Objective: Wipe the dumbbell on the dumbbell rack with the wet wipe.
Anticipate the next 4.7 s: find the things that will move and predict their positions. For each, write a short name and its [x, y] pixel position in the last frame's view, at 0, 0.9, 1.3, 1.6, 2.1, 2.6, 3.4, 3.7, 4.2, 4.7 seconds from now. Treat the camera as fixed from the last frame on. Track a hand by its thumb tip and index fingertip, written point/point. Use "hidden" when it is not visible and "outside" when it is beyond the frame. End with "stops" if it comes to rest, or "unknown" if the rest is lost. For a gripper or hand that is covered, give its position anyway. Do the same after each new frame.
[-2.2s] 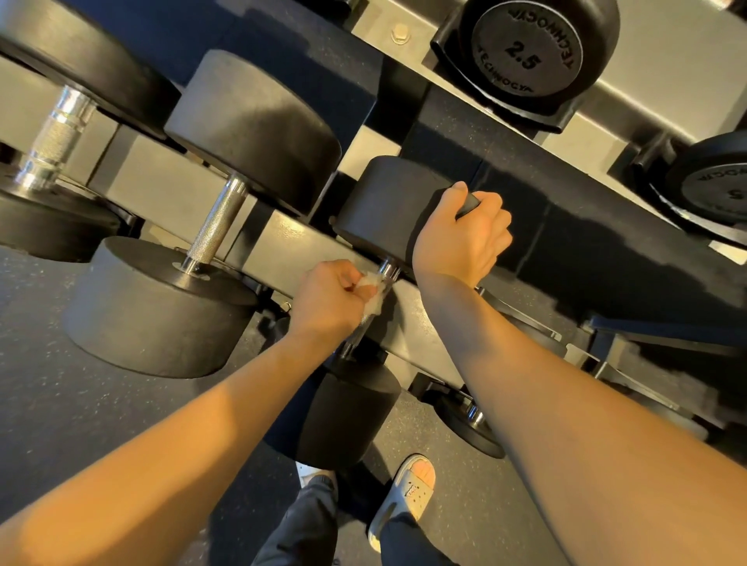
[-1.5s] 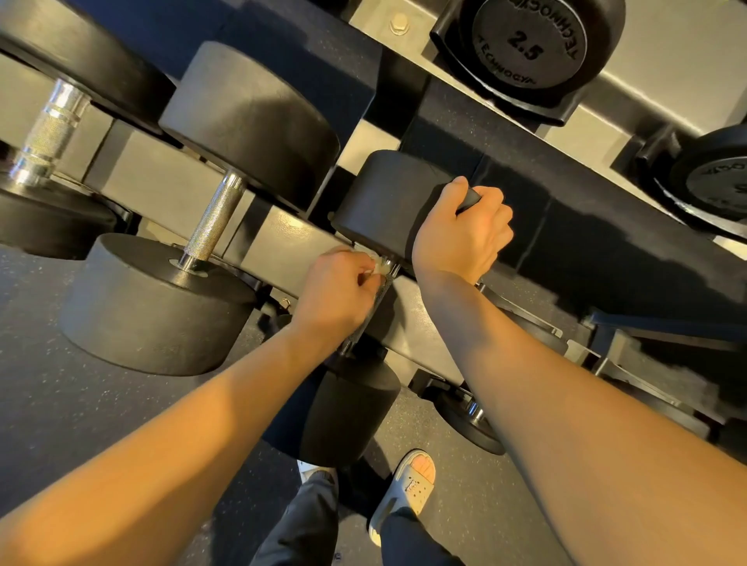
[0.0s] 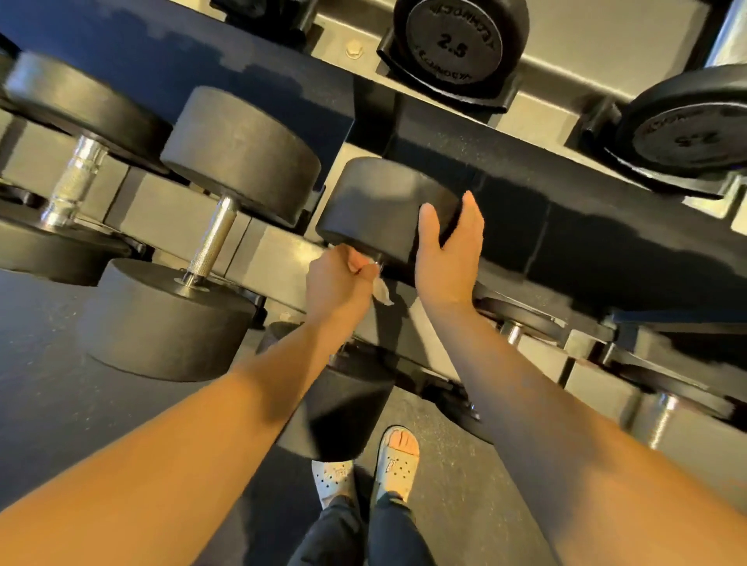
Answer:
white wet wipe: [381, 289] [382, 274] [367, 306] [381, 282] [372, 280] [354, 300] [379, 281] [337, 320] [337, 325] [338, 329]
left hand: [372, 267]/[366, 270] [325, 316]/[333, 332] [325, 323]/[331, 340] [327, 325]/[330, 340] [326, 326]/[328, 338] [313, 325]/[314, 323] [319, 323]/[321, 329] [306, 325]/[310, 317] [272, 314]/[277, 305] [275, 311]/[284, 311]
right hand: [431, 209]/[464, 197] [389, 275]/[384, 272] [369, 303]/[365, 302] [373, 282]/[375, 274] [370, 282]/[375, 282] [352, 308]/[361, 316] [377, 290]/[376, 282] [343, 315]/[345, 319] [329, 329]/[332, 331] [351, 329]/[344, 321]

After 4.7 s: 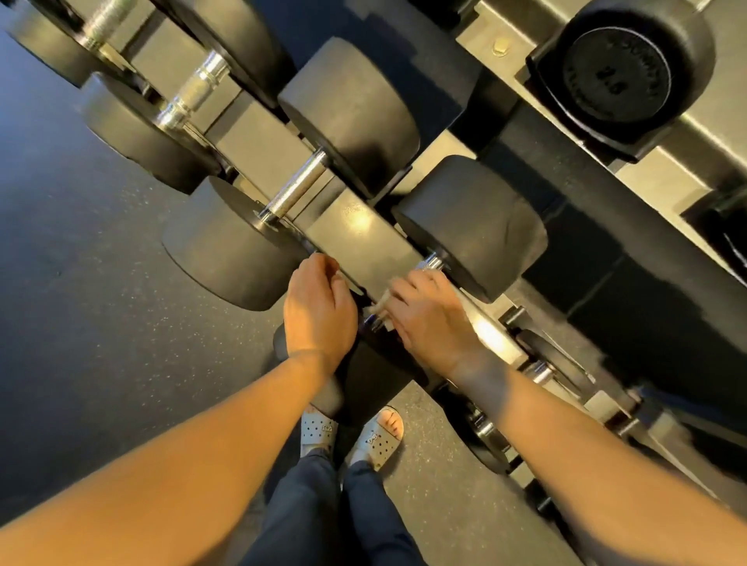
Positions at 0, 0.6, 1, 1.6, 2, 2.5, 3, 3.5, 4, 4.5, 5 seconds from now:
white wet wipe: [381, 308] [392, 321] [371, 267] [275, 207] [274, 208] [271, 214] [268, 220] [276, 219] [286, 181] [295, 160] [286, 168]
left hand: [335, 274]/[342, 276] [337, 280]/[344, 277] [339, 273]/[357, 272] [199, 194]/[217, 185] [175, 183]/[178, 177] [177, 191]/[183, 185] [176, 189]/[188, 188] [181, 195]/[191, 192] [183, 191]/[195, 196] stops
right hand: [392, 313]/[389, 303] [392, 324]/[388, 333] [373, 267]/[360, 276] [284, 196]/[280, 204] [278, 191]/[275, 196] [268, 211]/[287, 225] [301, 231]/[278, 219] [276, 225]/[271, 222] [283, 194]/[284, 191] [301, 163]/[298, 158] [261, 197]/[266, 189]

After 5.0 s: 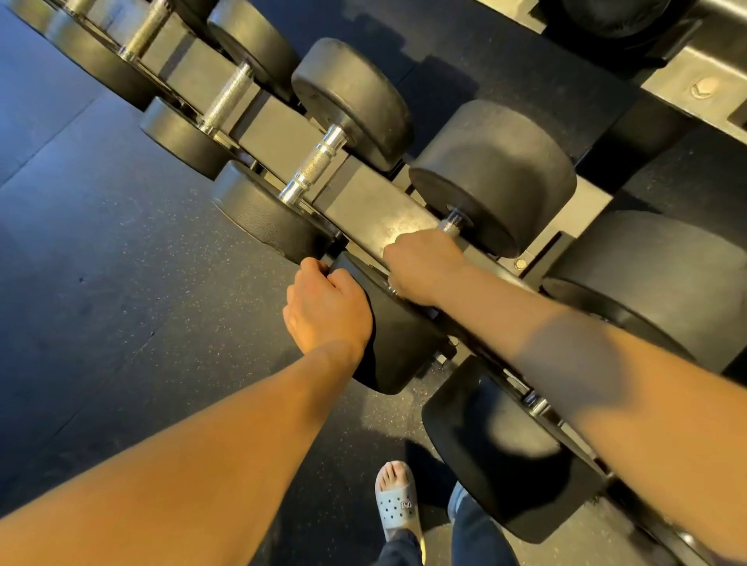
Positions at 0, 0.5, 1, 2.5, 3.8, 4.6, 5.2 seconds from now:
white wet wipe: [422, 237] [412, 246] [440, 249] [434, 262] [382, 277] [415, 248] [432, 241]
right hand: [394, 269]/[396, 260] [422, 248]/[419, 245] [448, 244]/[439, 249] [439, 258]/[437, 253] [389, 272]/[398, 279] [412, 262]/[415, 261] [437, 239]/[433, 252]

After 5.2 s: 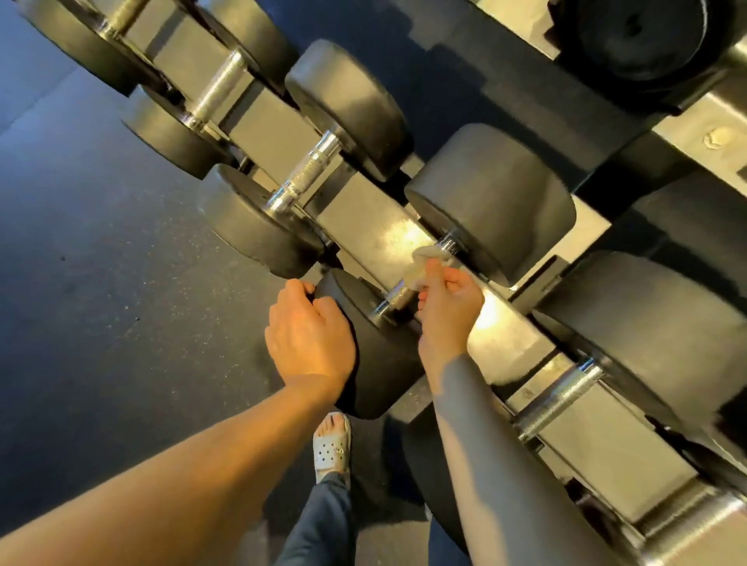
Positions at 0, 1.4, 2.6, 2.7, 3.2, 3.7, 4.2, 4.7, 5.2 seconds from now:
white wet wipe: [424, 265] [457, 260] [446, 241] [441, 236] [447, 244] [441, 257] [440, 245] [423, 269] [398, 274]
left hand: [313, 298]/[321, 300] [318, 297]/[316, 288] [438, 240]/[436, 262] [425, 239]/[430, 257] [440, 239]/[442, 252] [439, 243]/[444, 259] [451, 254]/[431, 252] [434, 284]/[410, 276] [416, 268]/[413, 264]
right hand: [429, 263]/[424, 276] [450, 256]/[426, 255] [517, 160]/[542, 130] [516, 161]/[541, 131] [521, 166]/[541, 136] [521, 165]/[540, 140] [519, 165]/[538, 140] stops

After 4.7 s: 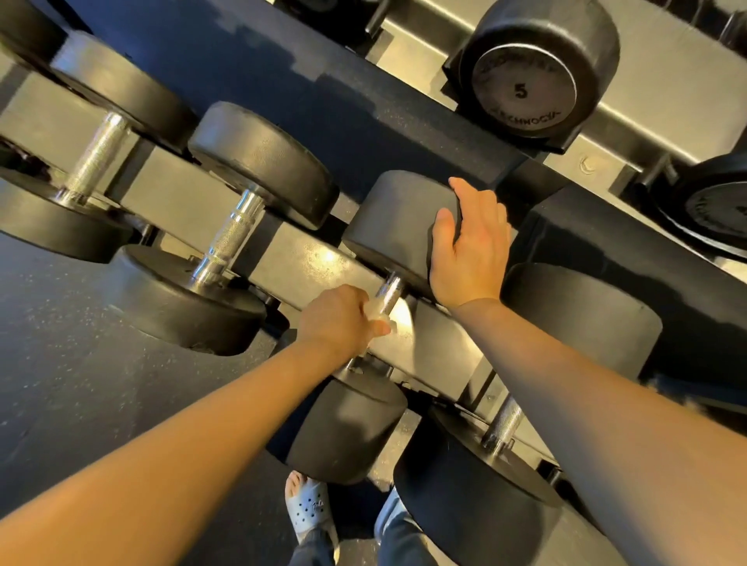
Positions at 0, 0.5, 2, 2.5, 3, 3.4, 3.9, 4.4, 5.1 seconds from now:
white wet wipe: [377, 310] [352, 319] [426, 310] [395, 300] [377, 332] [335, 316] [280, 294] [223, 272] [184, 267]
left hand: [391, 322]/[367, 321] [368, 309]/[364, 306] [412, 322]/[408, 324] [330, 330]/[341, 342] [324, 334]/[330, 359] [331, 334]/[333, 359] [303, 317]/[316, 336] [112, 239]/[130, 248] [117, 248]/[127, 244]
right hand: [447, 208]/[455, 182] [448, 208]/[454, 183] [418, 309]/[413, 314] [390, 312]/[373, 302] [377, 332]/[369, 340] [351, 357]/[361, 354] [344, 330]/[341, 351] [218, 272]/[219, 277] [197, 261]/[193, 262]

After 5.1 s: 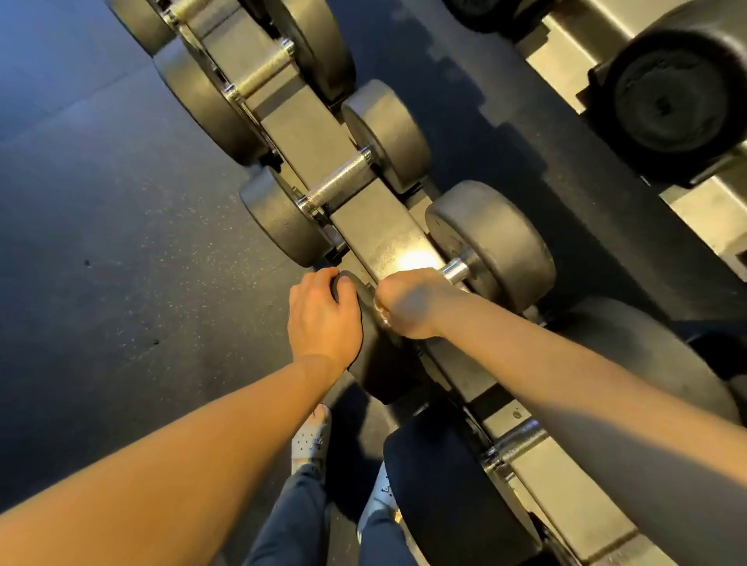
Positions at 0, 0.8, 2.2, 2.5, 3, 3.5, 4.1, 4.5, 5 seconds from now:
white wet wipe: [381, 310] [378, 306] [394, 317] [437, 306] [425, 310] [423, 290] [430, 288] [449, 291] [427, 304]
right hand: [393, 309]/[390, 310] [393, 307]/[383, 293] [401, 322]/[405, 322] [441, 306]/[433, 305] [427, 303]/[420, 297] [412, 289]/[414, 299] [430, 292]/[437, 297] [448, 293]/[433, 301] [432, 302]/[429, 306]

